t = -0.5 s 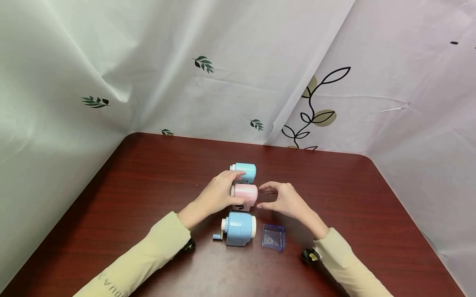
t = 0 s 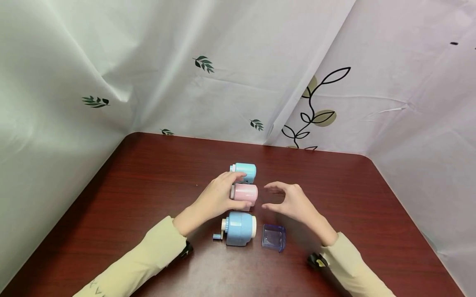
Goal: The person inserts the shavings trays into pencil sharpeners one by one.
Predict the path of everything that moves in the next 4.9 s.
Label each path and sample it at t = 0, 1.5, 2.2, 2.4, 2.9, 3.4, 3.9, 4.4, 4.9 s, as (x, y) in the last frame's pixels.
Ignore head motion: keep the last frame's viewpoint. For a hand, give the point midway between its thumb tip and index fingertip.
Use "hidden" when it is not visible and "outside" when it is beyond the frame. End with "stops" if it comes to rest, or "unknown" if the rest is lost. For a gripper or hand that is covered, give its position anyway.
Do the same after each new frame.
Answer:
left hand: (244, 191) (244, 224) (243, 229) stops
right hand: (261, 199) (271, 229) (272, 240) (272, 241) (272, 241) (272, 241) (272, 242) (269, 239) (266, 236)

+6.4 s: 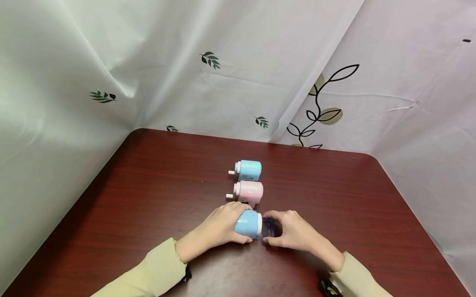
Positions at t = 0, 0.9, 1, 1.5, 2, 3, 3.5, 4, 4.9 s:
translucent purple shavings tray: (268, 229) (266, 229) (265, 229) (264, 230) (263, 232) (260, 236) (258, 237) (257, 238) hidden
right hand: (260, 231) (256, 232) (255, 233) (253, 234) stops

